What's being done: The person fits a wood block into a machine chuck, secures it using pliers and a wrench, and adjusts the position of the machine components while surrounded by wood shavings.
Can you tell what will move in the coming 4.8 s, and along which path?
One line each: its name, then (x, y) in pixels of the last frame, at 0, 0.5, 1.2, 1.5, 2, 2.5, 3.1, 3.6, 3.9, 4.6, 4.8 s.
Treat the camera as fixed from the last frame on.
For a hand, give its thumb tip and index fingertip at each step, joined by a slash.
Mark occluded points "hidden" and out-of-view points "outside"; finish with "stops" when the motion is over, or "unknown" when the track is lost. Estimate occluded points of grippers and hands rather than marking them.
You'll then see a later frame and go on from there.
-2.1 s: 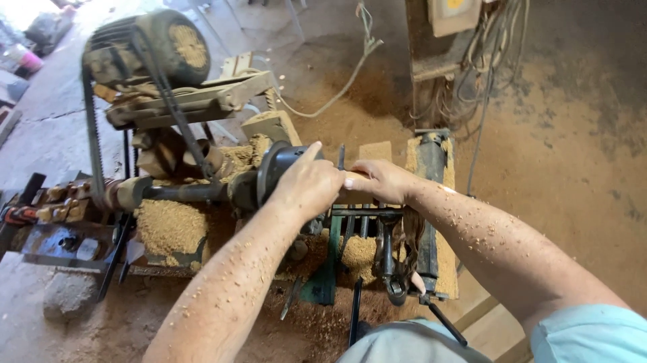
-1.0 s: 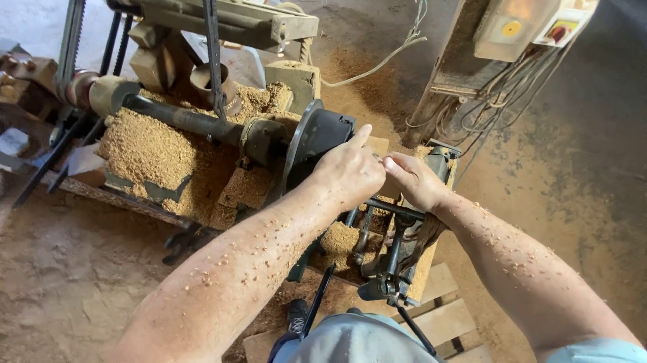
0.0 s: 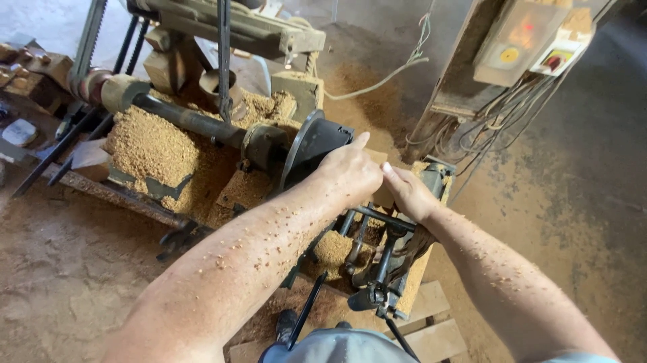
left hand: (371, 175)/(370, 177) (372, 174)/(368, 181) (380, 177)/(372, 188) (367, 186)/(367, 183) (365, 188)/(369, 178) (371, 190)/(368, 177) (369, 191)/(373, 178) (368, 197)/(371, 180) (368, 199)/(372, 179) stops
right hand: (382, 163)/(374, 181) (383, 160)/(376, 180) (381, 160)/(369, 162) (383, 162)/(371, 163) (383, 161)/(371, 170) (382, 160)/(372, 169) (385, 164)/(371, 171) (384, 170)/(378, 185) (382, 166)/(375, 176) (381, 167)/(371, 185) (384, 168)/(373, 185)

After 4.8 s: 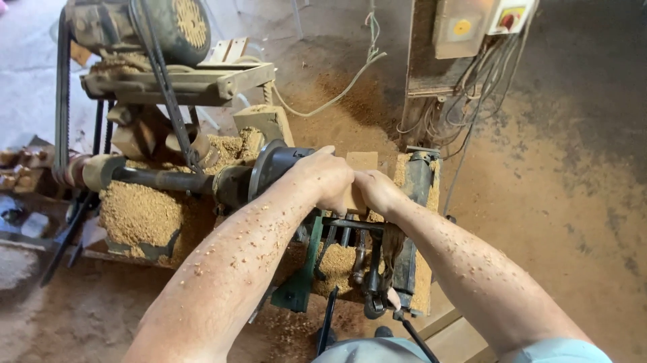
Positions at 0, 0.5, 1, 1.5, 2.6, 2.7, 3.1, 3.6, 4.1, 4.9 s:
wood block: (355, 197) (353, 195) (356, 196) (362, 194) (341, 199) stops
black rubber drive belt: (164, 86) (164, 86) (164, 86) (164, 86) (164, 86) (164, 86) (164, 86) (164, 86) (171, 100) (138, 121)
left hand: (342, 213)/(341, 193) (337, 211)/(339, 191) (340, 220)/(342, 194) (349, 217)/(338, 204) (295, 359)/(305, 319) outside/(287, 332) (235, 334)/(232, 312) (155, 202)/(152, 178) (166, 130)/(173, 133) (155, 144)/(154, 139)
right hand: (346, 178)/(343, 195) (346, 177)/(344, 194) (353, 178)/(355, 197) (345, 162)/(349, 177) (347, 165)/(345, 177) (350, 170)/(350, 174) (362, 203)/(384, 213) (373, 200)/(386, 204) (375, 196)/(380, 209) (378, 194)/(385, 209)

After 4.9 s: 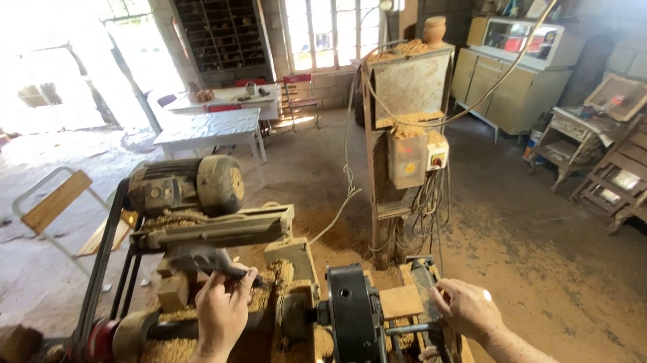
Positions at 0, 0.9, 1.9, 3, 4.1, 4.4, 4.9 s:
black rubber drive belt: (214, 262) outside outside outside outside stops
left hand: (253, 275)/(247, 272) outside outside outside outside (221, 346)/(215, 335) (242, 288)/(231, 292)
right hand: (432, 290)/(440, 304) (433, 291)/(449, 310) (434, 292)/(443, 301) (435, 293)/(454, 310) (431, 291)/(449, 310) stops

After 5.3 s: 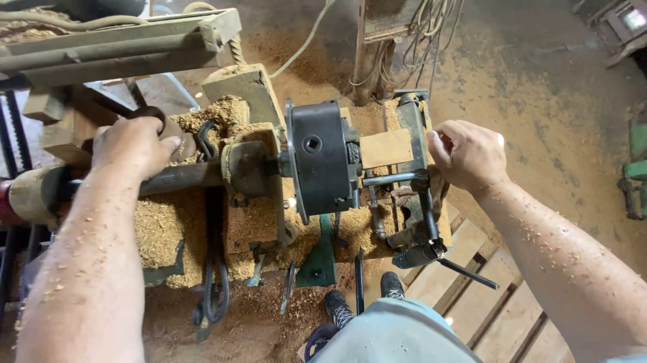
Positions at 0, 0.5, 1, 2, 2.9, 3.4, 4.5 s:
round black lathe chuck: (319, 158) (319, 158) (326, 161) (324, 160) (317, 159) (312, 157) (307, 160)
left hand: (184, 144)/(168, 139) (160, 140)/(140, 126) (308, 145)/(285, 156) (309, 178)/(299, 197) (307, 180)/(299, 195) (295, 155)/(290, 176) (316, 223)/(315, 235)
right hand: (437, 133)/(445, 153) (429, 132)/(437, 147) (430, 144)/(435, 151) (431, 144)/(434, 147) (429, 145)/(433, 145) (430, 141)/(433, 142) (435, 140)/(440, 147)

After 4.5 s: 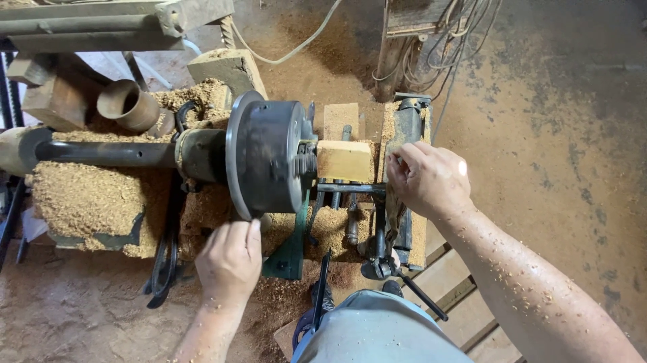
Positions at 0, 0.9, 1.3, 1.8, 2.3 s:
long dark metal hand tool: (352, 216) (346, 218) (351, 205) (321, 285) (312, 342)
left hand: (255, 222)/(254, 233) (349, 236)/(339, 235) (358, 233)/(350, 226) (332, 320)/(315, 290) outside/(303, 351)
right hand: (393, 157)/(398, 166) (391, 160)/(396, 164) (394, 161)/(393, 165) (382, 163)/(386, 167) (378, 205)/(374, 195)

